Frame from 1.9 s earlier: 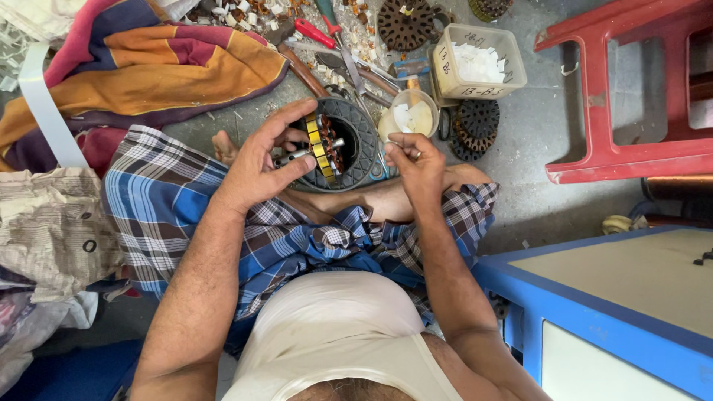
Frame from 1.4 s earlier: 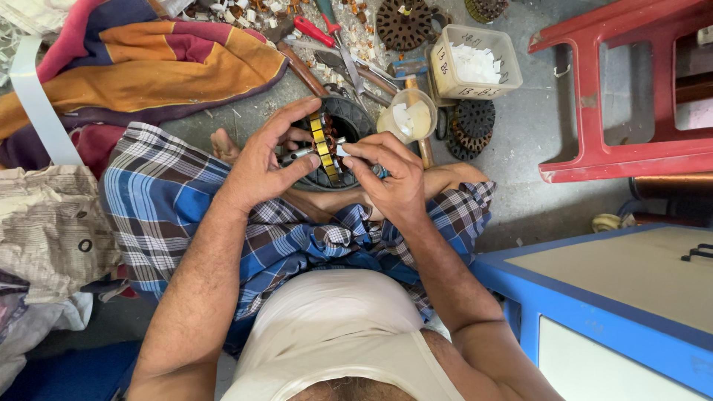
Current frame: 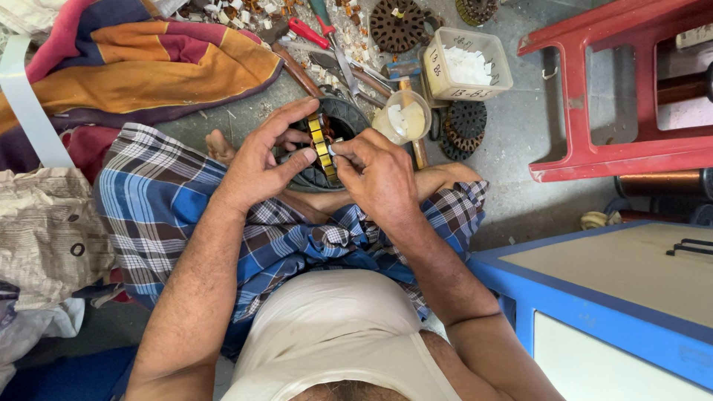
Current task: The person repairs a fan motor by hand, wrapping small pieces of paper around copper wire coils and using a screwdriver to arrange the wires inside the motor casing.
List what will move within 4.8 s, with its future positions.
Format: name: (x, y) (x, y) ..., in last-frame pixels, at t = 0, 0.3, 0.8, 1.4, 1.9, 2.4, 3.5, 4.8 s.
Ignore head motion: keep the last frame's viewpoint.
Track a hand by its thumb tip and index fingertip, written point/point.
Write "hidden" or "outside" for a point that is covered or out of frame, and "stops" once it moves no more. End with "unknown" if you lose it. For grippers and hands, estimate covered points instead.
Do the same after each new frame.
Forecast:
fan motor stator with copper coils and shaft: (323, 149) (322, 148) (323, 148) (323, 146) (322, 148) (321, 149) (323, 146) (337, 149)
left hand: (315, 158)/(315, 105) (316, 158)/(314, 104) (316, 157)/(316, 106) (321, 173)/(312, 100) (321, 165)/(311, 101) (315, 158)/(311, 102) (332, 187)/(313, 94) (348, 195)/(332, 113)
right hand: (339, 161)/(338, 146) (337, 162)/(338, 147) (337, 153)/(334, 143) (341, 151)/(334, 137) (336, 147)/(335, 142) (331, 153)/(333, 144) (388, 147)/(390, 138) (395, 146)/(404, 137)

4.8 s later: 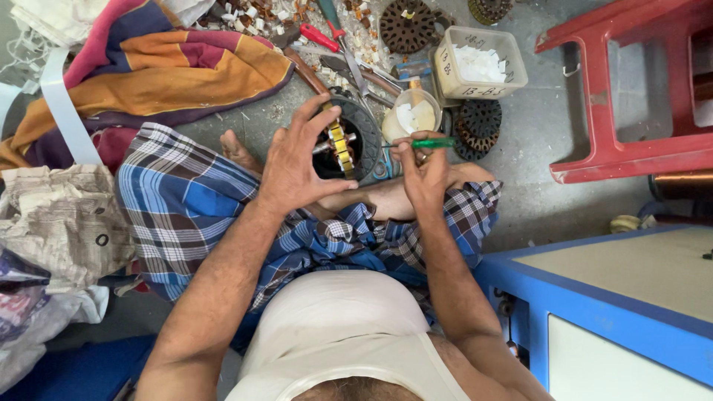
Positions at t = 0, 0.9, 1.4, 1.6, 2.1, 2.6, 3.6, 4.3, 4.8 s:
small green-handled screwdriver: (423, 144) (381, 160) (399, 149) (394, 158) (384, 162) (369, 130) (380, 97) (421, 108) (374, 125)
left hand: (352, 192)/(333, 110) (331, 155)/(330, 109) (329, 156)/(329, 111) (328, 156)/(327, 110) (330, 157)/(329, 109) (350, 176)/(326, 144) (347, 173)/(323, 150) (348, 171)/(322, 148) (302, 127)/(300, 120)
right hand: (403, 143)/(412, 134) (357, 155)/(380, 144) (366, 151)/(388, 138) (363, 157)/(384, 147) (360, 158)/(374, 149) (353, 139)/(366, 119) (358, 121)/(369, 87) (388, 118)/(408, 96) (371, 141)/(366, 143)

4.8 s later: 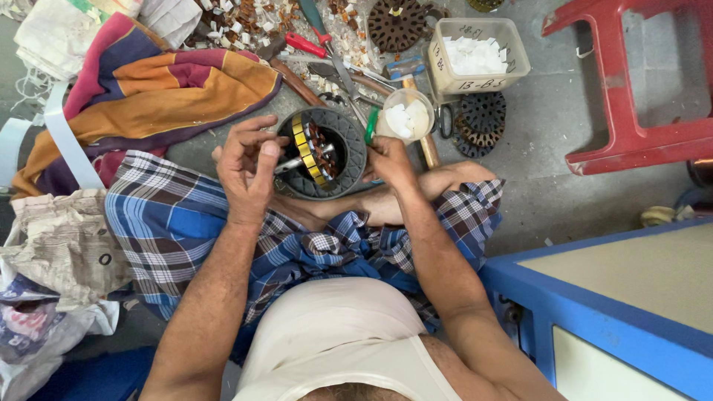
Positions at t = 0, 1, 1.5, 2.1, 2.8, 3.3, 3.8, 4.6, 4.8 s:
small white insulation paper piece: hidden hidden hidden (413, 110) (341, 200) (334, 222) (336, 222) (344, 227) (344, 224)
left hand: (273, 143)/(272, 137) (255, 124)/(257, 129) (257, 125)/(262, 125) (256, 136)/(257, 133) (331, 210)/(331, 201) (326, 227)/(326, 216) (329, 230)/(329, 220) (339, 232)/(340, 221) (338, 231)/(339, 220)
right hand: (365, 148)/(361, 151) (399, 127)/(400, 118) (411, 119)/(409, 112) (410, 112)/(414, 104) (348, 203)/(345, 191) (341, 229)/(338, 215) (344, 225)/(342, 213) (350, 225)/(350, 215) (350, 228)/(349, 218)

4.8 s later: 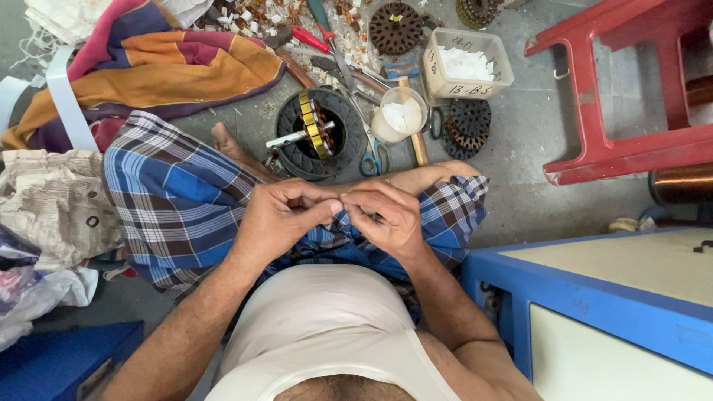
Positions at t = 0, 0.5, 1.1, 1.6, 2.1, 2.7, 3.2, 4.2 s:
small white insulation paper piece: (340, 200) (339, 203) (334, 161) (327, 136) (321, 136) stops
left hand: (334, 206)/(335, 197) (332, 209)/(334, 201) (320, 173)/(322, 155) (305, 148)/(303, 97) (307, 146)/(302, 98) (304, 141)/(303, 100) (304, 139)/(303, 98) (305, 151)/(295, 133)
right hand: (345, 205)/(346, 194) (346, 211)/(343, 195) (341, 169)/(339, 151) (331, 146)/(330, 133) (327, 145)/(325, 133) (328, 146)/(324, 132) (331, 142)/(327, 130) (326, 143)/(318, 132)

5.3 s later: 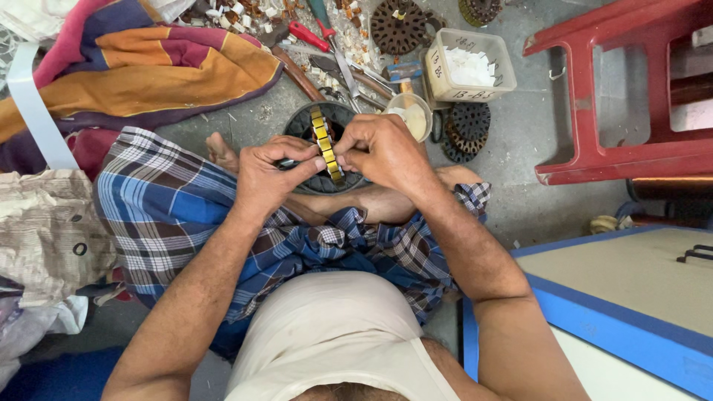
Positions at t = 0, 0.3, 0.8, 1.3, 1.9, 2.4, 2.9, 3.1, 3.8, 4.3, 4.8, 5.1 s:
fan motor stator with copper coils and shaft: (326, 145) (326, 146) (332, 142) (340, 145) (399, 106) (354, 135) (350, 138) (363, 137) (351, 126) (356, 122) (353, 114) (351, 116)
left hand: (320, 164)/(315, 154) (322, 163)/(313, 151) (318, 157)/(310, 131) (321, 157)/(318, 115) (369, 190)/(378, 19) (247, 97)/(362, 65) (251, 85)/(373, 79) (256, 110)/(369, 49) (269, 139)/(352, 54) (279, 126)/(353, 56) (276, 128)/(337, 42) (265, 116)/(344, 46)
right hand: (340, 157)/(339, 152) (335, 159)/(337, 132) (353, 153)/(354, 131) (341, 176)/(353, 153) (437, 150)/(417, 135) (393, 187)/(416, 149) (388, 179)/(389, 150) (401, 170)/(407, 144) (378, 169)/(393, 126) (395, 159)/(405, 124) (384, 157)/(400, 110) (382, 156)/(398, 119)

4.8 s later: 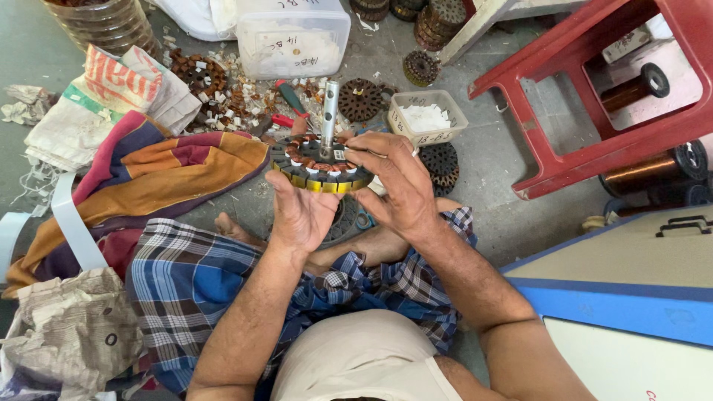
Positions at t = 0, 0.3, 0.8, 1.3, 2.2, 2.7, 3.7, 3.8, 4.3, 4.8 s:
left hand: (268, 180)/(303, 121) (260, 175)/(309, 124) (263, 174)/(312, 123) (275, 191)/(312, 124) (302, 198)/(304, 122) (262, 181)/(307, 124) (258, 180)/(304, 120) (257, 178)/(302, 118) (285, 185)/(299, 126) (262, 172)/(306, 118)

